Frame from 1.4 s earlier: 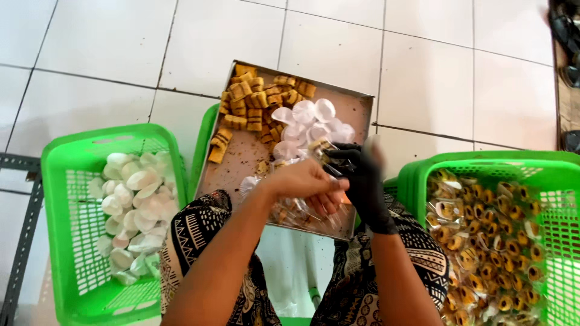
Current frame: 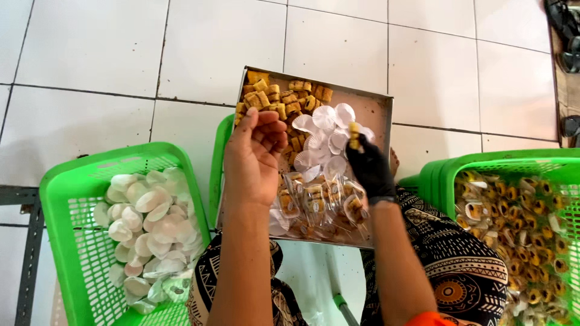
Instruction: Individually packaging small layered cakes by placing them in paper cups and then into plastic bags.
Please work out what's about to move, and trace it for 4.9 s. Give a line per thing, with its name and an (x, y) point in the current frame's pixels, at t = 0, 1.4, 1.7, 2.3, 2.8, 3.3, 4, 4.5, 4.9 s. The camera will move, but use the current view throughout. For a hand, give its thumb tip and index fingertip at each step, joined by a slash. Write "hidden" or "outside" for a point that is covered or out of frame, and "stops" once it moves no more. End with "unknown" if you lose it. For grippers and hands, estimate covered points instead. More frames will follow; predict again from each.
small layered cake: (354, 136) (394, 173) (413, 170) (437, 158) (435, 156) (420, 151) (391, 156) (354, 159) (306, 190)
small layered cake: (238, 155) (238, 155) (238, 155) (238, 155) (238, 155) (238, 155) (238, 155) (238, 155) (251, 152)
white paper cup: hidden (402, 170) (428, 165) (454, 154) (449, 156) (430, 153) (397, 160) (359, 162) (304, 187)
clear plastic bag: hidden hidden hidden (359, 180) (425, 161) (395, 155) (395, 151) (381, 173) (311, 202)
left hand: (252, 113)/(272, 116) (400, 175)/(398, 159) (408, 153)/(408, 154) (345, 172)/(340, 173) (391, 151)/(394, 154) (362, 147)/(366, 147) (370, 151)/(370, 147) (395, 180)/(382, 187) (259, 124)/(276, 129)
right hand: (360, 142)/(358, 133) (400, 179)/(402, 166) (430, 173)/(428, 159) (459, 163)/(452, 151) (452, 161)/(450, 143) (437, 161)/(436, 140) (407, 165)/(413, 145) (373, 184)/(385, 144) (325, 188)/(323, 180)

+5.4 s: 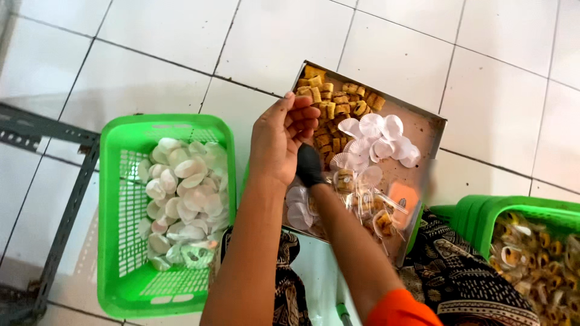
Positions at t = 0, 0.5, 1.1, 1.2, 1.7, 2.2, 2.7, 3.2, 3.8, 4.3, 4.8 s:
small layered cake: (318, 142) (337, 142) (373, 128) (370, 130) (396, 141) (460, 222) (545, 212) (574, 215) (558, 226) (562, 209) (531, 212)
white paper cup: hidden hidden (375, 126) (372, 127) (401, 142) (509, 239) outside outside outside outside (579, 230)
clear plastic bag: hidden hidden hidden hidden hidden hidden (429, 207) (440, 206) (546, 224) (506, 195) (491, 199)
left hand: (292, 97)/(309, 102) (299, 99)/(316, 103) (316, 101)/(331, 106) (317, 101)/(332, 107) (358, 115)/(362, 116) (443, 226)/(440, 202) (392, 187)/(384, 191) (390, 188)/(384, 189) (440, 173)/(443, 171) (410, 149)/(416, 151) (405, 153)/(411, 155)
right hand: (297, 151)/(300, 146) (339, 149)/(333, 144) (373, 134)/(386, 120) (370, 135)/(381, 125) (392, 149)/(398, 137) (442, 223)/(445, 199) (509, 208)/(515, 186) (516, 206)/(523, 185) (496, 203)/(498, 180) (502, 192)/(511, 166) (471, 194)/(480, 170)

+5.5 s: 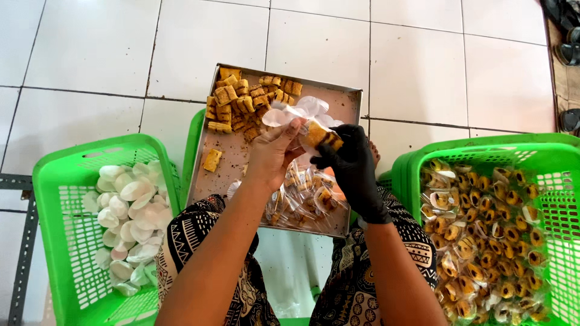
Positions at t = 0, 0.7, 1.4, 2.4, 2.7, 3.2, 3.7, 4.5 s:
small layered cake: (322, 137) (304, 147) (262, 160) (267, 156) (267, 156) (267, 156) (267, 156) hidden
small layered cake: (211, 160) (211, 160) hidden (281, 119) (280, 121) (343, 130) (381, 140) (354, 141)
white paper cup: (314, 139) (273, 146) (217, 153) (224, 143) (224, 143) hidden hidden hidden
white paper cup: hidden hidden hidden hidden hidden (334, 132) (377, 144) (357, 142)
clear plastic bag: (295, 123) (272, 148) (216, 168) (225, 154) (225, 154) hidden hidden hidden
clear plastic bag: hidden hidden hidden hidden hidden hidden (333, 175) (333, 120)
left hand: (299, 123)/(302, 124) (313, 162)/(307, 173) (172, 90)/(190, 96) (190, 95)/(208, 99) (203, 94)/(219, 99) (281, 122)/(286, 127) (332, 168)/(324, 169) (338, 128)/(341, 123)
right hand: (323, 142)/(332, 130) (302, 155)/(307, 137) (251, 166)/(246, 156) (275, 128)/(275, 115) (270, 129)/(270, 114) (332, 136)/(332, 123) (379, 149)/(384, 129) (357, 151)/(360, 132)

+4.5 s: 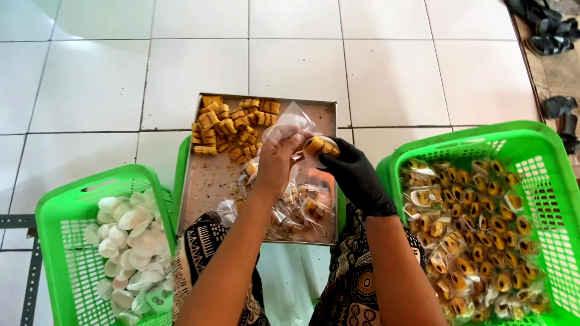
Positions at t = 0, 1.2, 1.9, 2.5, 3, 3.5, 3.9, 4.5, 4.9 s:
small layered cake: (320, 147) (301, 134) (290, 138) (263, 146) (254, 139) (243, 179) (245, 177) stops
white paper cup: (319, 147) (297, 138) (284, 142) (257, 147) (247, 141) (235, 175) hidden hidden hidden
clear plastic bag: (293, 129) (259, 130) (267, 134) (264, 147) (257, 141) (246, 184) stops
left hand: (298, 135)/(301, 131) (251, 133)/(259, 136) (275, 137)/(277, 136) (275, 146)/(286, 167) (256, 144)/(256, 156) (149, 117)/(176, 129) (164, 122)/(184, 129) (170, 125)/(190, 129) (197, 124)/(210, 130)
right hand: (319, 155)/(321, 137) (304, 140)/(309, 129) (294, 140)/(298, 128) (271, 156)/(273, 139) (264, 164)/(269, 156) (237, 193)/(250, 187) (222, 163)/(228, 153) (309, 141)/(318, 133) (306, 136)/(320, 118)

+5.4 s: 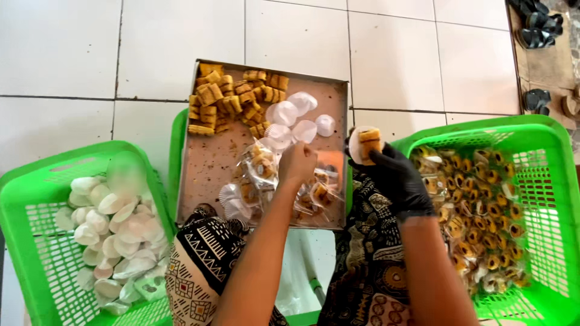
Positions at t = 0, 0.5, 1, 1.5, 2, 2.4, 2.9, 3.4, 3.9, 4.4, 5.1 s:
small layered cake: (370, 145) (375, 136) (358, 132) (339, 128) (310, 132) (300, 133) (299, 137) (272, 157) (246, 156) stops
small layered cake: hidden hidden hidden hidden hidden hidden hidden hidden hidden (263, 119) (285, 139)
white paper cup: (362, 146) (371, 136) (355, 136) (333, 133) (303, 136) (294, 136) (296, 137) (270, 154) hidden hidden hidden
clear plastic bag: hidden (323, 166) (330, 123) (274, 123) (273, 120) (275, 126) (293, 131) (270, 163) (234, 165) (234, 165) hidden
left hand: (314, 154)/(310, 157) (317, 161)/(314, 162) (320, 125)/(321, 123) (272, 129)/(277, 130) (272, 123)/(279, 125) (287, 129)/(287, 130) (310, 144)/(302, 150) (260, 151)/(266, 172) (193, 123)/(209, 130) (192, 119)/(210, 125) (225, 118)/(240, 125)
right hand: (365, 149)/(365, 140) (378, 143)/(381, 129) (364, 140)/(368, 121) (342, 140)/(346, 123) (310, 147)/(316, 125) (311, 144)/(310, 127) (304, 157)/(312, 125) (282, 166)/(281, 148) (251, 129)/(262, 123) (262, 119)/(268, 108) (282, 144)/(289, 131)

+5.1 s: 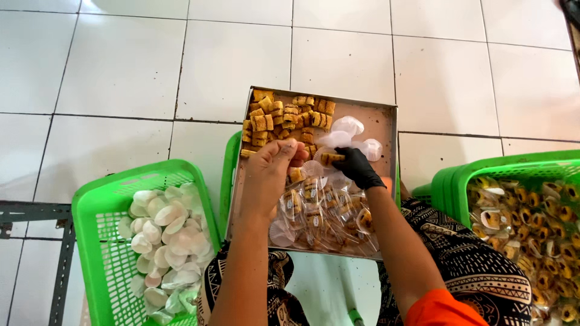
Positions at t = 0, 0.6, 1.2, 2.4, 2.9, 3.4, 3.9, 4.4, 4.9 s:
small layered cake: (330, 158) (342, 150) (389, 176) (442, 160) (421, 165) (414, 160) (375, 166) (341, 177) hidden
white paper cup: (324, 157) (332, 151) (388, 170) (435, 156) (412, 161) (404, 159) (367, 166) (335, 174) hidden
clear plastic bag: hidden hidden hidden (359, 180) (376, 177) (338, 152) (343, 153) (320, 166) (327, 199)
left hand: (293, 140)/(305, 146) (315, 144)/(314, 146) (380, 161)/(389, 167) (360, 188)/(356, 189) (377, 165)/(380, 163) (333, 161)/(337, 160) (338, 157)/(339, 157) (336, 166)/(329, 169) (326, 192)/(338, 192)
right hand: (328, 163)/(334, 149) (342, 158)/(346, 147) (397, 187)/(392, 174) (449, 166)/(446, 144) (428, 169)/(424, 149) (420, 168)/(418, 149) (383, 172)/(384, 154) (354, 182)/(360, 160) (339, 177)/(334, 174)

